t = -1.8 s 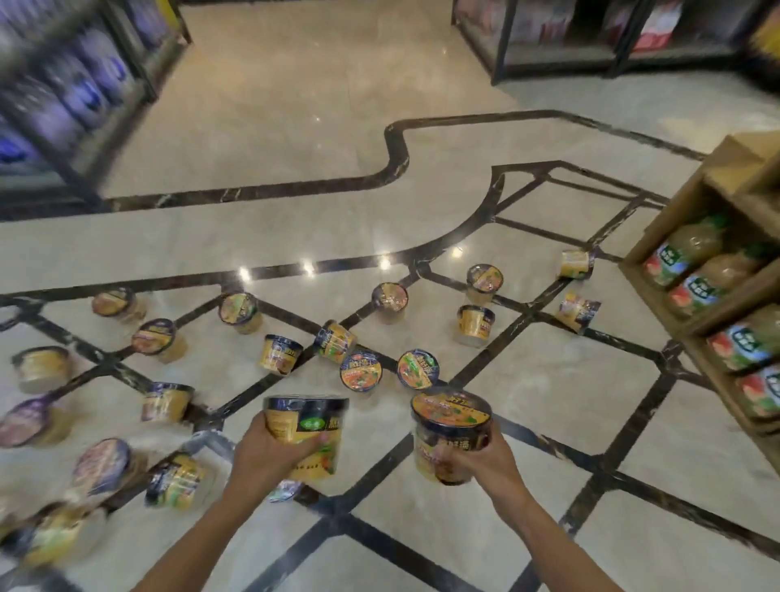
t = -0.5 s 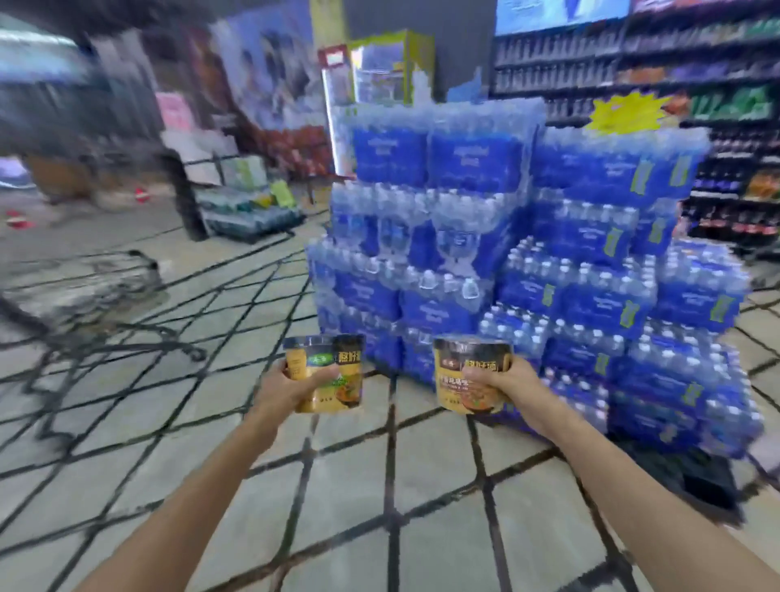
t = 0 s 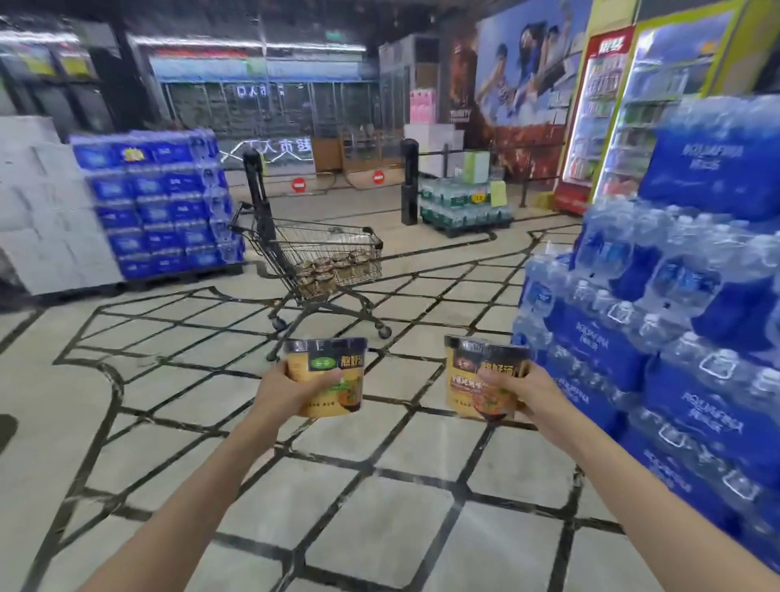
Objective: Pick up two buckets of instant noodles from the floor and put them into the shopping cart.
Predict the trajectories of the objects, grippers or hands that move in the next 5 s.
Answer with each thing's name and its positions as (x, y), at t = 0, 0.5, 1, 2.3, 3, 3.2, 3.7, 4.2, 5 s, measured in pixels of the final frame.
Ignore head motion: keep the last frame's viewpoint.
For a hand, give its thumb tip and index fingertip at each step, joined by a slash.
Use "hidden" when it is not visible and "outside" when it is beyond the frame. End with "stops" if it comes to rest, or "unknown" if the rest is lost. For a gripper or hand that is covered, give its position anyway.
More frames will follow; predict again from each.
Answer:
yellow noodle bucket with green label: (325, 376) (339, 263) (321, 220) (336, 226) (342, 252) (342, 251) (343, 262) (345, 274) (342, 261)
yellow noodle bucket with brown label: (485, 378) (417, 257) (382, 225) (357, 228) (358, 250) (357, 248) (361, 258) stops
left hand: (338, 374)/(316, 365) (346, 271)/(331, 267) (326, 228)/(318, 228) (340, 231)/(332, 234) (346, 252)/(341, 261) (343, 249)/(340, 261) (342, 262)/(339, 270) (342, 275)/(336, 280) (334, 245)/(335, 242)
right hand: (474, 379)/(482, 361) (411, 254)/(415, 258) (379, 221)/(384, 227) (355, 231)/(358, 230) (358, 250)/(360, 256) (358, 247)/(359, 253) (365, 260)/(364, 261) (371, 262)/(368, 266) (361, 238)/(358, 240)

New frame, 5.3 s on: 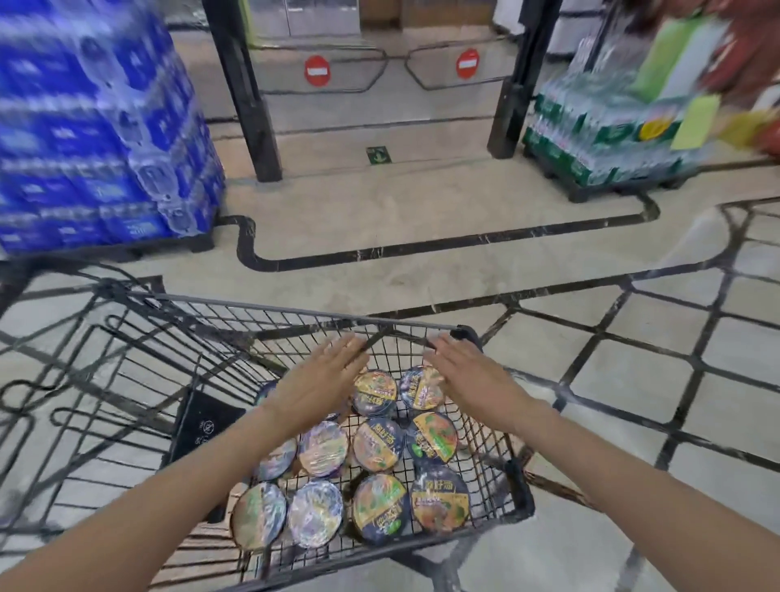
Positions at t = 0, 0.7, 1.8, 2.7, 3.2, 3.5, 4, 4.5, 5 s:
left hand: (361, 379)/(375, 338) (748, 549)/(741, 453) unknown
right hand: (438, 375)/(421, 338) outside unknown

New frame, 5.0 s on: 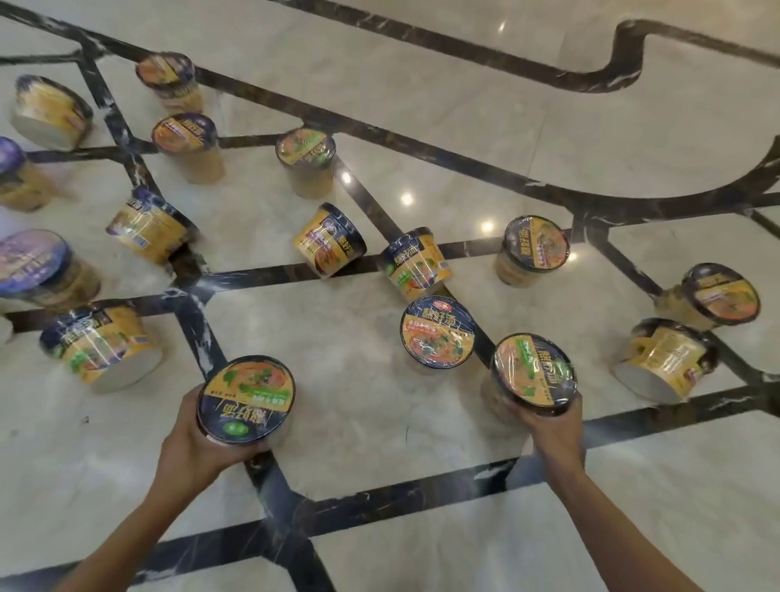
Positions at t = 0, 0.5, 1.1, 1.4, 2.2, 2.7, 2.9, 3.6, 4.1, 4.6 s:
yellow noodle bucket with green label: (246, 403) (85, 262) hidden hidden hidden hidden hidden hidden hidden hidden
yellow noodle bucket with green label: (531, 376) (678, 288) hidden hidden hidden hidden hidden hidden hidden hidden
left hand: (277, 453)/(221, 389) (115, 308)/(64, 243) unknown
right hand: (503, 406)/(550, 380) (648, 320)/(693, 278) unknown

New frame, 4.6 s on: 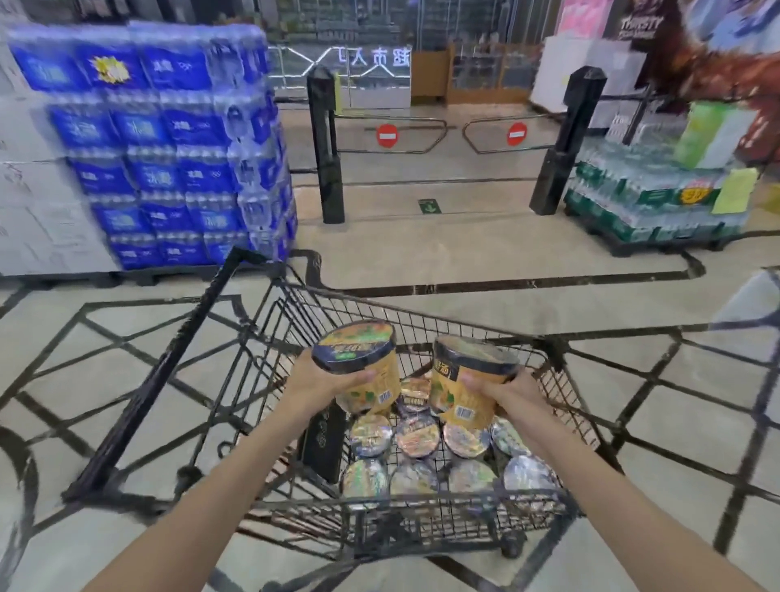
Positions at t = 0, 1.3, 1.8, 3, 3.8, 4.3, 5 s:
yellow noodle bucket with green label: (470, 381) (412, 373) (411, 375) hidden hidden hidden hidden
left hand: (376, 375)/(345, 350) (385, 395)/(350, 376) (382, 394)/(349, 371) (575, 348)/(592, 328) unknown
right hand: (459, 379)/(479, 354) (396, 393)/(426, 367) (397, 397)/(429, 368) (649, 421)/(665, 393) unknown

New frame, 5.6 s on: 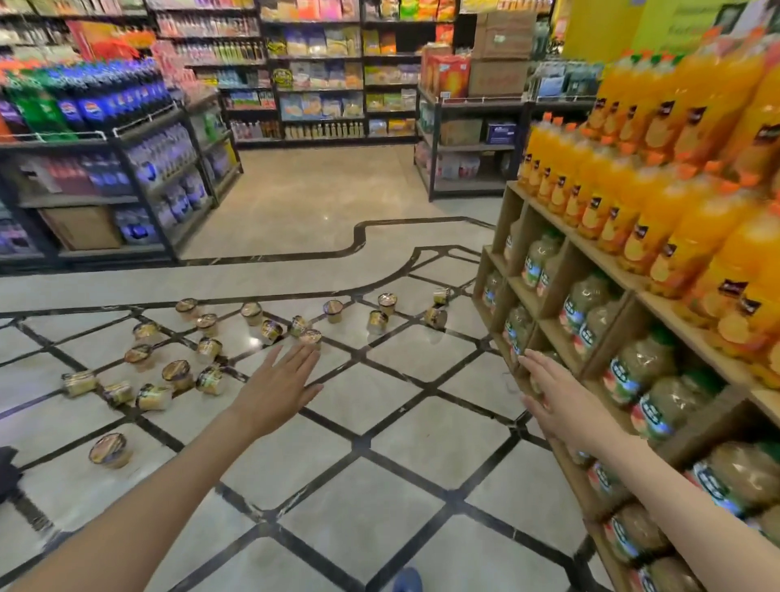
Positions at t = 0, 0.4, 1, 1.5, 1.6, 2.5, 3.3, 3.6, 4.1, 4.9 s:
yellow noodle bucket with dark lid: (378, 321) (378, 321) (378, 321) (378, 321) (378, 321) (378, 320) (315, 228) (283, 211) (266, 316) hidden
yellow noodle bucket with dark lid: (435, 317) (435, 317) (435, 317) (435, 317) (435, 317) (435, 317) (352, 220) (313, 191) (244, 260) outside
left hand: (330, 382)/(321, 346) (369, 255)/(359, 249) (378, 232)/(369, 226) (384, 287)/(372, 282) (386, 297)/(372, 292) (385, 325)/(369, 320) (327, 230)/(306, 236) (296, 217)/(271, 217) (278, 299)/(251, 338) unknown
right hand: (520, 392)/(522, 352) (496, 275)/(498, 254) (455, 234)/(457, 225) (441, 282)/(425, 282) (440, 294)/(424, 295) (431, 323)/(441, 314) (351, 223)/(352, 223) (316, 183)/(311, 203) (259, 253)/(247, 268) outside

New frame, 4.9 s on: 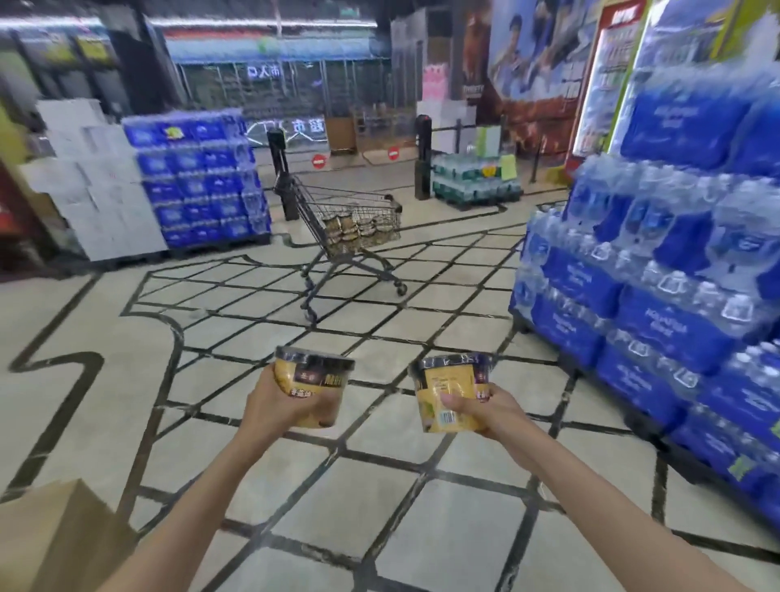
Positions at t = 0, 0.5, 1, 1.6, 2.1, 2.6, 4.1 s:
yellow noodle bucket with dark lid: (311, 386) (323, 256) (327, 186) (329, 164) (325, 170) (345, 176) (360, 211)
yellow noodle bucket with dark lid: (453, 392) (421, 248) (402, 184) (384, 158) (367, 168) (372, 173) (376, 207)
left hand: (339, 397)/(314, 379) (340, 255)/(323, 253) (339, 179)/(324, 186) (336, 159)/(327, 166) (330, 168)/(321, 169) (350, 174)/(341, 179) (366, 211)/(353, 216)
right hand: (438, 399)/(449, 388) (414, 247)/(415, 247) (395, 181)/(397, 182) (379, 151)/(382, 158) (360, 164)/(368, 169) (366, 171)/(375, 175) (373, 213)/(380, 203)

